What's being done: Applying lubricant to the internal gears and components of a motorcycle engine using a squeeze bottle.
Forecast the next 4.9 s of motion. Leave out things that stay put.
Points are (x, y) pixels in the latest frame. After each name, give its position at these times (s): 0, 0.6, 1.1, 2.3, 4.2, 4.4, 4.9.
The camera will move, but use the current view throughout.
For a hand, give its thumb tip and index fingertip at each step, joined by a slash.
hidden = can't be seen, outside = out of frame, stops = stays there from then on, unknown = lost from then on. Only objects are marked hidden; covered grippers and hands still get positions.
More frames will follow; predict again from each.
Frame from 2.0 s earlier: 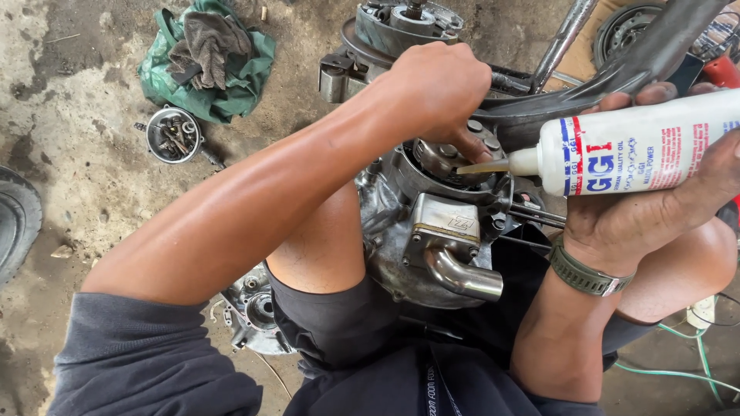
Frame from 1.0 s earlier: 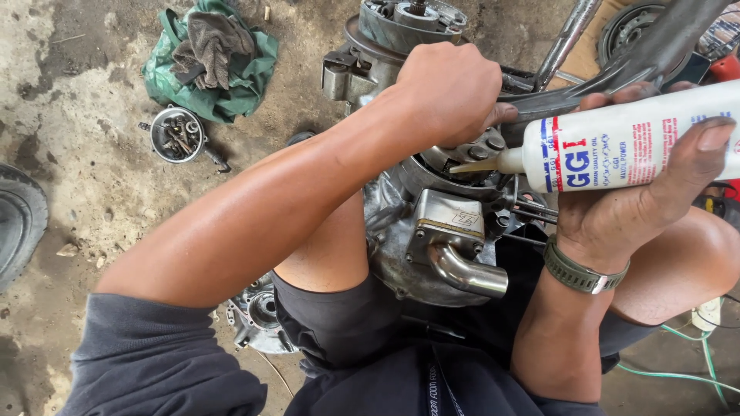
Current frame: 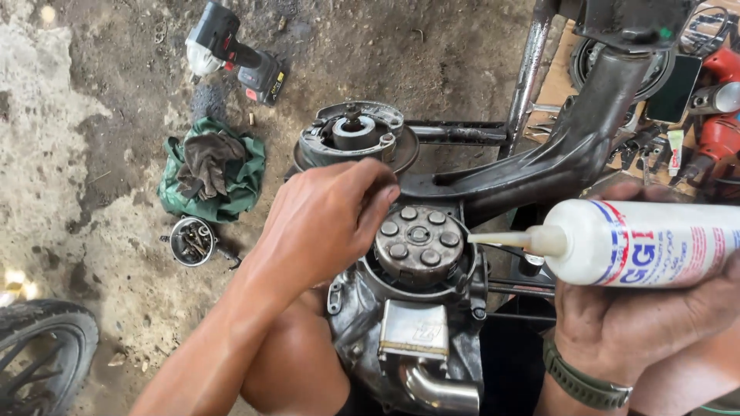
white GGI oil squeeze bottle: (647, 244) (643, 238) (679, 243) (613, 261) (566, 362) stops
left hand: (389, 195)/(383, 189) (398, 205)/(383, 195) (377, 312)/(358, 278) outside/(414, 403) (446, 415)/(434, 408) (437, 412)/(434, 412) (442, 412)/outside
right hand: outside/(695, 191) (739, 253)/(674, 191) outside (687, 259)/(621, 213) (635, 368)/(625, 323) (655, 362)/(628, 328) (646, 370)/(633, 340)

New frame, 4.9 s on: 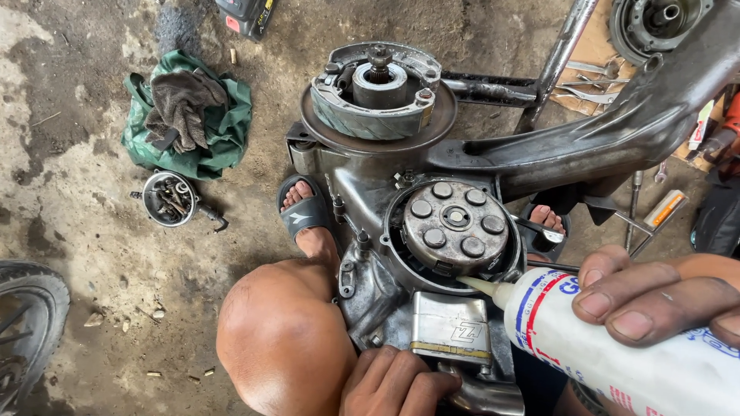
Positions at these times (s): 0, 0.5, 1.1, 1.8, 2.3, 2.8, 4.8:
white GGI oil squeeze bottle: (619, 344) (615, 348) (576, 366) (580, 369) (570, 352) (542, 342) (611, 346)
left hand: (455, 377)/(448, 382) (456, 378)/(449, 383) (456, 381)/(452, 387) (464, 384)/(459, 389) (478, 382)/(455, 393) (478, 380)/(465, 389) (442, 400)/(440, 402)
right hand: (706, 355)/(708, 326) (702, 374)/(700, 345) (629, 390)/(625, 387) (642, 391)/(631, 390) (645, 401)/(658, 380) (636, 369)/(608, 372) (666, 398)/(690, 346)

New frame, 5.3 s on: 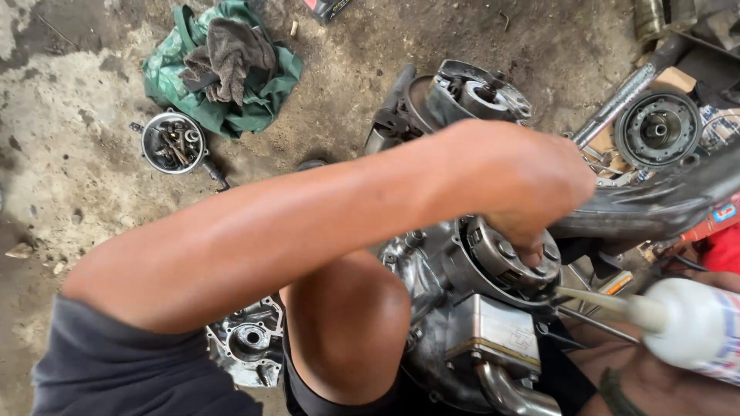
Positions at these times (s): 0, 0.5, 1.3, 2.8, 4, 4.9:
white GGI oil squeeze bottle: (708, 330) (709, 233) (647, 188) (656, 167) outside outside
round metal clutch assembly: (516, 247) (516, 250) (516, 250) (516, 250) (514, 211) (516, 216)
left hand: (527, 251)/(525, 209) (516, 114)/(531, 94) (513, 114)/(515, 106) (553, 125)/(563, 105) (480, 242)/(517, 177) (505, 259)/(471, 193)
right hand: (690, 314)/(719, 297) outside/(739, 184) (712, 166)/(685, 146) (712, 147)/(682, 133) outside outside

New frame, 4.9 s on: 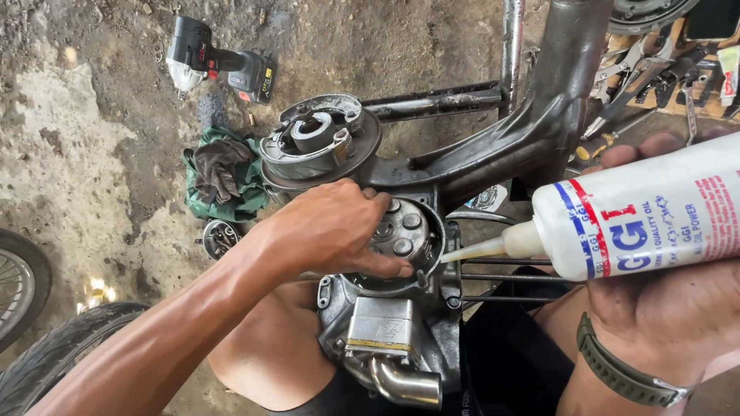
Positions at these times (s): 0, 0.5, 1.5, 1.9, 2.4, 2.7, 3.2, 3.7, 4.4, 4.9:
white GGI oil squeeze bottle: (659, 213) (620, 213) (535, 252) (521, 295) (545, 323) (542, 341) (574, 347) (586, 350) (574, 344) (600, 365)
round metal clutch assembly: (393, 231) (392, 234) (400, 238) (398, 239) (400, 241) (402, 245) (407, 248) stops
left hand: (403, 272)/(359, 226) (384, 274)/(394, 189) (367, 278)/(397, 219) (383, 281)/(376, 232) (398, 282)/(374, 240) (400, 282)/(383, 238) (408, 287)/(393, 239) (406, 290)/(394, 245) (406, 289)/(392, 242) (413, 291)/(402, 244)
right hand: outside/(715, 145) (691, 187)/(630, 148) (596, 263)/(579, 179) (549, 374)/(574, 227) (567, 366)/(593, 270) (611, 339)/(579, 323) (595, 385)/(604, 339) (625, 403)/(646, 354) (612, 405)/(626, 347) (642, 375)/(619, 347)

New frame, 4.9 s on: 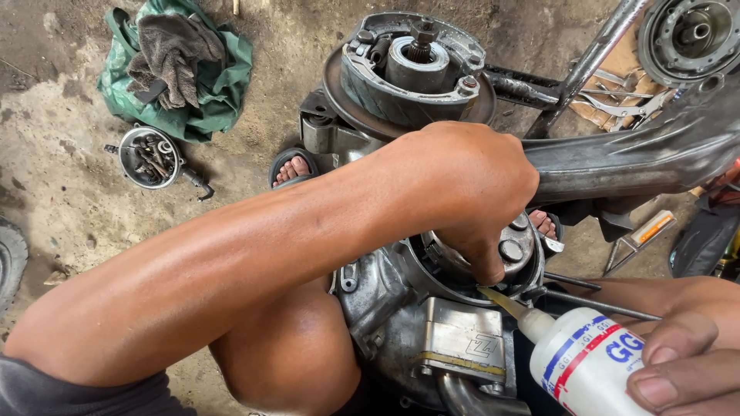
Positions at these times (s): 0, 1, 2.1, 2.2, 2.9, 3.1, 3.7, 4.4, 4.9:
white GGI oil squeeze bottle: (613, 379) (715, 323) (693, 253) (693, 270) (687, 284) (687, 283) (713, 292) (711, 301) (712, 301)
round metal clutch assembly: (487, 236) (483, 234) (480, 226) (476, 228) (477, 226) (478, 226) (477, 231) (471, 233) (474, 227)
left hand: (482, 283)/(470, 226) (476, 275)/(452, 213) (478, 267)/(453, 215) (478, 270)/(450, 216) (474, 269)/(446, 218) (473, 268)/(447, 220) (504, 273)/(465, 209) (464, 285)/(452, 211) (464, 276)/(453, 209)
right hand: (646, 393)/(646, 370) outside outside outside outside outside outside outside (726, 341)/outside

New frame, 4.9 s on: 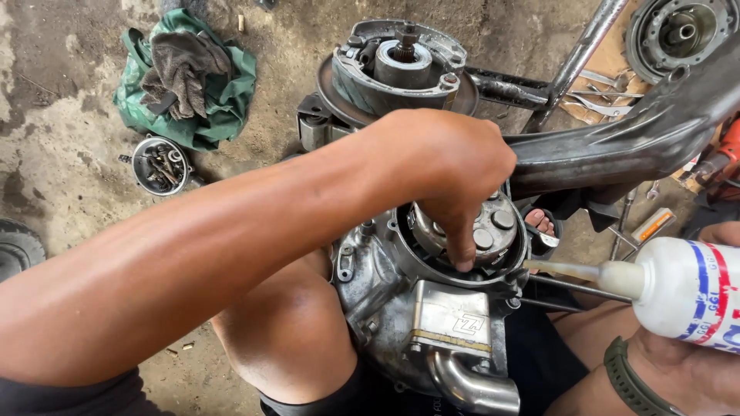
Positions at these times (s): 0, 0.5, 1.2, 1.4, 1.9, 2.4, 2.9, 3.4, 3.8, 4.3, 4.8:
white GGI oil squeeze bottle: (700, 291) (699, 289) (712, 280) (714, 276) (685, 291) (676, 305) (686, 308) (693, 299) (695, 294) (669, 297) (665, 303)
round metal clutch assembly: (466, 226) (463, 231) (456, 229) (455, 224) (462, 216) (460, 220) (460, 215) (461, 210) (460, 209) (460, 204) (463, 203)
left hand: (457, 273)/(445, 210) (500, 267)/(448, 215) (460, 273)/(444, 212) (474, 273)/(439, 209) (469, 238)/(468, 173) (476, 242)/(448, 197) (479, 236)/(450, 190) (483, 231)/(450, 186) (489, 220)/(455, 178) (491, 217)/(468, 173) (494, 210)/(471, 167)
right hand: (714, 328)/outside (739, 354)/outside outside outside outside outside/(737, 258) outside outside outside outside/(724, 253) outside/(720, 252)

